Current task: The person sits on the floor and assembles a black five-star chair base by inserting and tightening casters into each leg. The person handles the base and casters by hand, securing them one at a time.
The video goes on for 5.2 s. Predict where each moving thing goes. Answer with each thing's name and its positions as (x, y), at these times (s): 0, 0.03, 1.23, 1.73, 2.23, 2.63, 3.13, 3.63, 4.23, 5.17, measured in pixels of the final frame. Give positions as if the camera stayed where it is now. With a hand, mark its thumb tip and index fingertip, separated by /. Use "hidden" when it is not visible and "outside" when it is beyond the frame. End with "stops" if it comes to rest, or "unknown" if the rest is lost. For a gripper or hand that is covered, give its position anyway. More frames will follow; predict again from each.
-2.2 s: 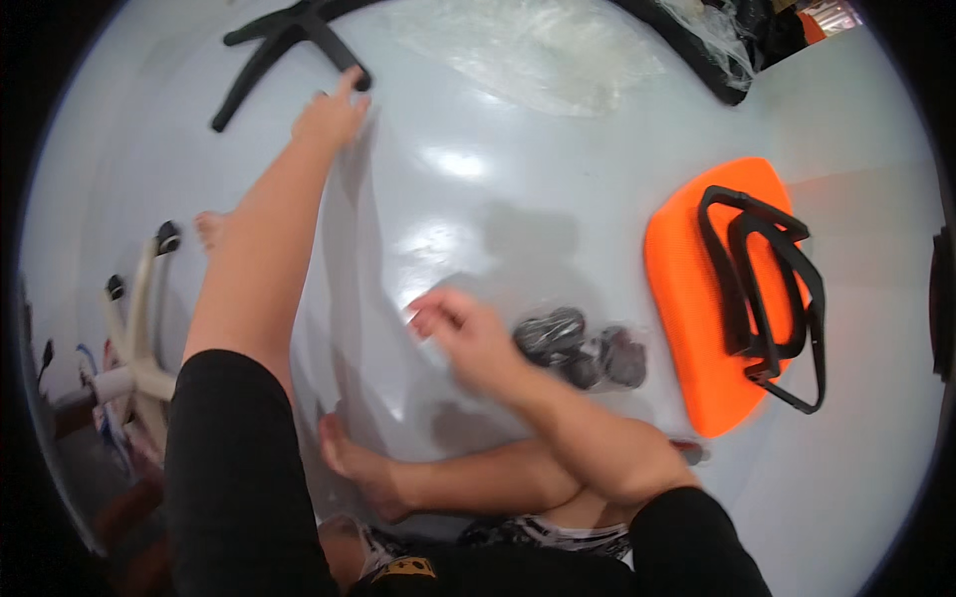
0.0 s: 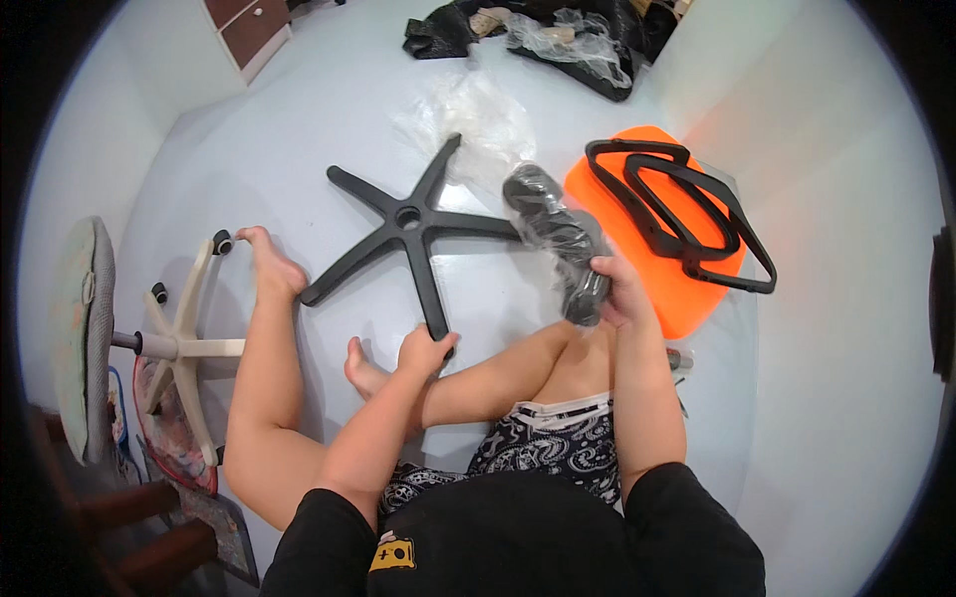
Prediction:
clear plastic caster bag: (556, 239) (545, 240) (403, 316) (399, 325) (405, 343) (403, 360) (405, 362) (429, 449) (459, 439) (438, 461)
black caster wheel: hidden hidden hidden hidden hidden hidden hidden hidden (443, 457) (445, 477)
left hand: (454, 333)/(430, 334) (453, 338)/(429, 339) (360, 307)/(347, 302) (387, 323)/(390, 316) (399, 350)/(393, 343) (393, 375)/(384, 362) (396, 376)/(378, 364) (444, 531)/(434, 519) (410, 500)/(413, 488) (412, 540)/(393, 535)
right hand: (592, 266)/(580, 228) (576, 265)/(567, 228) (433, 317)/(429, 326) (413, 326)/(416, 316) (419, 335)/(412, 334) (411, 362)/(425, 354) (420, 353)/(425, 349) (465, 530)/(459, 511) (498, 485)/(474, 478) (483, 532)/(477, 516)

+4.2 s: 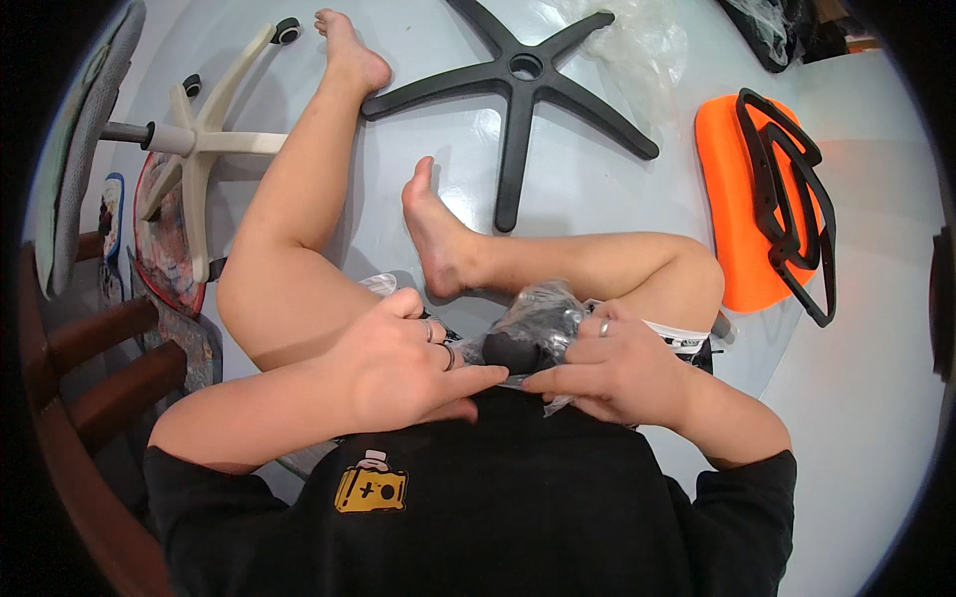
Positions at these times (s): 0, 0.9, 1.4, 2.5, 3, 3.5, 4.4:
black five-star chair base: (524, 67) (524, 67) (524, 67) (524, 67) (524, 67) (522, 76) outside
clear plastic caster bag: (530, 331) (531, 360) (549, 394) (698, 187) (676, 150) stops
black caster wheel: (512, 351) (530, 385) (543, 409) (780, 175) (772, 165) (725, 155) (611, 209)
left hand: (450, 393)/(463, 380) (462, 461)/(446, 456) (474, 464)/(450, 448) (713, 153)/(690, 143) (634, 71)/(631, 63) (531, 113)/(514, 40) (411, 8)/outside
right hand: (561, 402)/(542, 388) (559, 471)/(567, 453) (615, 436)/(602, 424) (797, 196)/(789, 168) (793, 177)/(780, 155) (748, 153)/(740, 129) (595, 238)/(595, 181)

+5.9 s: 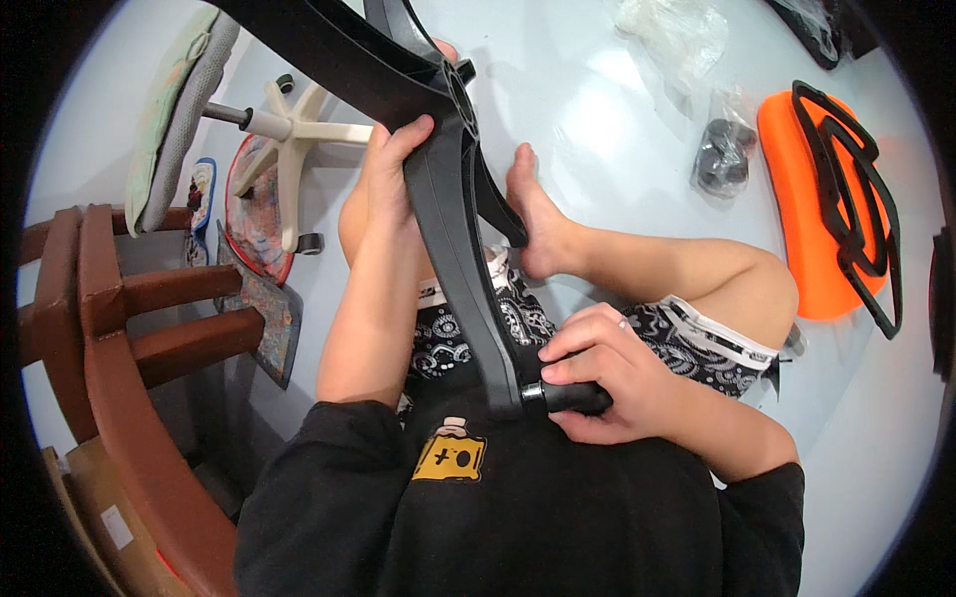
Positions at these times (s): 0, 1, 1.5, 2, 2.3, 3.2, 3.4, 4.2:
black five-star chair base: (445, 104) (493, 158) (494, 154) (501, 160) (501, 152) (544, 203) (554, 201) (565, 165)
black caster wheel: (572, 396) (543, 413) (552, 396) (550, 400) (555, 399) (577, 389) (568, 388) (567, 399)
left hand: (423, 117)/(439, 98) (473, 310)/(491, 301) (490, 301)/(500, 319) (492, 304)/(503, 320) (493, 313)/(507, 297) (524, 286)/(535, 308) (516, 280)/(537, 306) (527, 302)/(536, 323)
right hand: (559, 413)/(547, 376) (531, 429)/(524, 401) (527, 426)/(534, 418) (528, 356)/(534, 356) (536, 362)/(535, 344) (567, 348)/(563, 346) (571, 341)/(551, 345) (571, 416)/(568, 392)

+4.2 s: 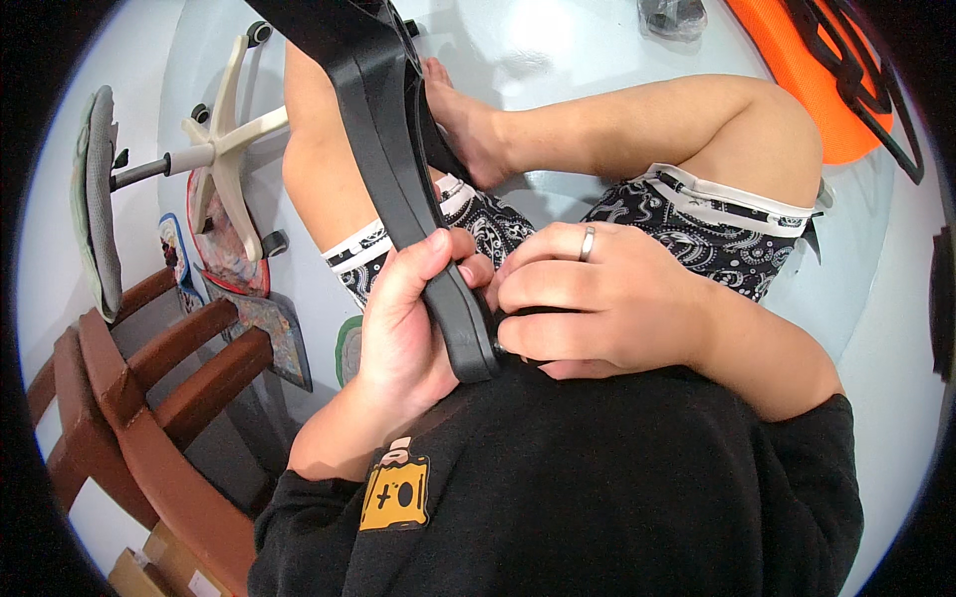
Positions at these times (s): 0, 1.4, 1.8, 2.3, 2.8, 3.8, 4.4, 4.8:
black five-star chair base: (376, 42) (392, 55) (381, 53) (371, 51) (362, 54) (379, 53) (390, 60) (374, 70)
black caster wheel: (530, 336) (574, 313) (528, 338) outside hidden hidden outside (548, 123)
left hand: (424, 228)/(449, 250) (426, 254)/(444, 243) (387, 240)/(436, 241) (389, 237)/(425, 250) (401, 236)/(432, 252) (402, 249)/(338, 187) (374, 244)/(347, 178) (382, 247)/(333, 187)
right hand: (547, 354)/(522, 328) (548, 285)/(523, 255) (508, 363)/(498, 316) outside unknown

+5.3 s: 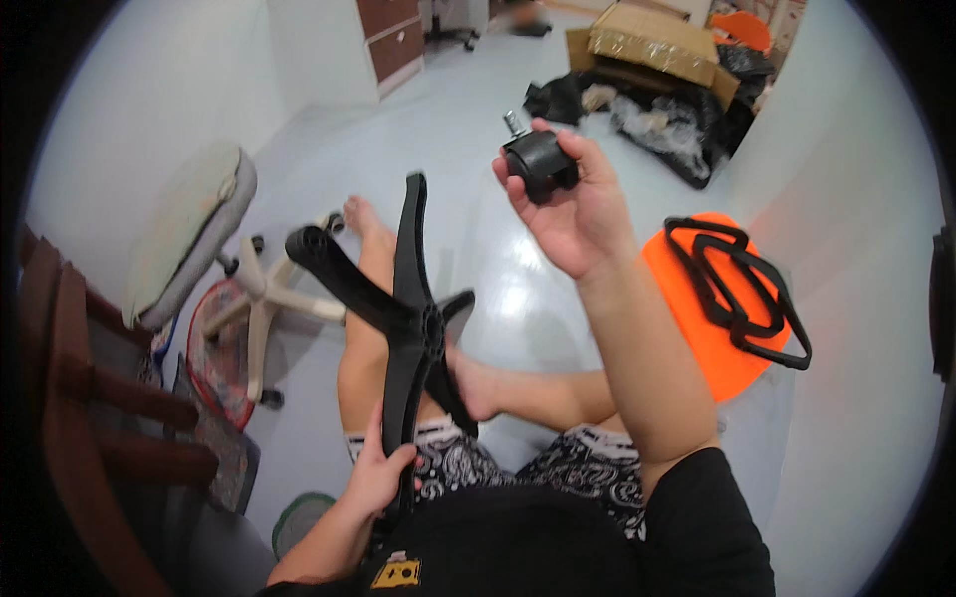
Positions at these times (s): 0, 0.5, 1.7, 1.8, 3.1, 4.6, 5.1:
black five-star chair base: (423, 328) (398, 361) (419, 333) (420, 333) (410, 353) (419, 315) (411, 310)
clear plastic caster bag: (611, 300) (611, 300) (611, 300) (611, 300) (611, 300) (627, 296) (630, 285)
black caster wheel: (539, 163) (484, 490) (488, 496) (488, 497) (481, 494) (404, 492) (395, 486)
black caster wheel: hidden hidden hidden hidden hidden (603, 311) (584, 349)
black caster wheel: hidden hidden hidden hidden hidden (589, 278) (566, 278)
black caster wheel: hidden hidden hidden hidden hidden (662, 291) (629, 283)
left hand: (413, 450)/(381, 400) (396, 447)/(375, 403) (430, 420)/(398, 385) (429, 421)/(397, 385) (427, 437)/(396, 403) (375, 446)/(365, 391) (364, 437)/(359, 386)
right hand: (559, 148)/(532, 140) (470, 507)/(457, 483) (493, 466)/(480, 458) (490, 469)/(479, 462) (460, 493)/(468, 492) (660, 273)/(650, 264) (626, 264)/(631, 225)

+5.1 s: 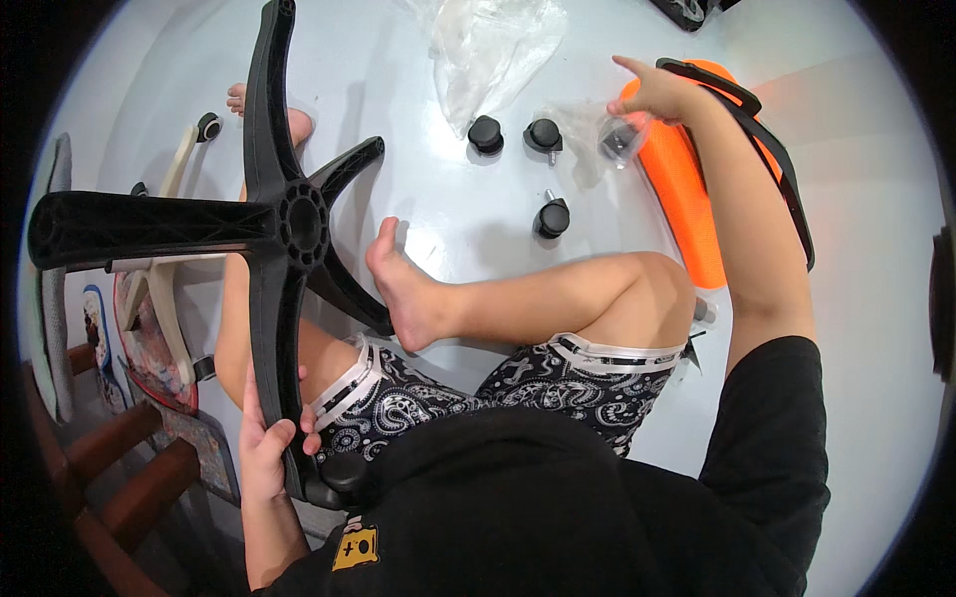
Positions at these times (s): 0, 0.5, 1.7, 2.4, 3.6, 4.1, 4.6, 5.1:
black five-star chair base: (300, 222) (310, 218) (234, 233) (237, 299) (210, 319) (193, 372) (193, 356) (263, 425)
clear plastic caster bag: (615, 139) (659, 181) (697, 296) stops
black caster wheel: (345, 472) (351, 472) (427, 507) (426, 546) hidden hidden hidden hidden
black caster wheel: (553, 218) (553, 218) (455, 347) (481, 508) (500, 526) (491, 534) (481, 523) (492, 569)
black caster wheel: (618, 140) (612, 162) stops
left hand: (289, 428)/(265, 350) (309, 420)/(266, 345) (219, 567)/(237, 405) outside/(318, 474) outside/(374, 524) outside/(351, 566) outside/(364, 569) outside
right hand: (613, 112)/(617, 61) (687, 154)/(674, 121) (426, 368)/(397, 251) (546, 467)/(425, 345) (449, 523)/(441, 595) (449, 533)/outside (424, 517)/(430, 587) (447, 591)/outside

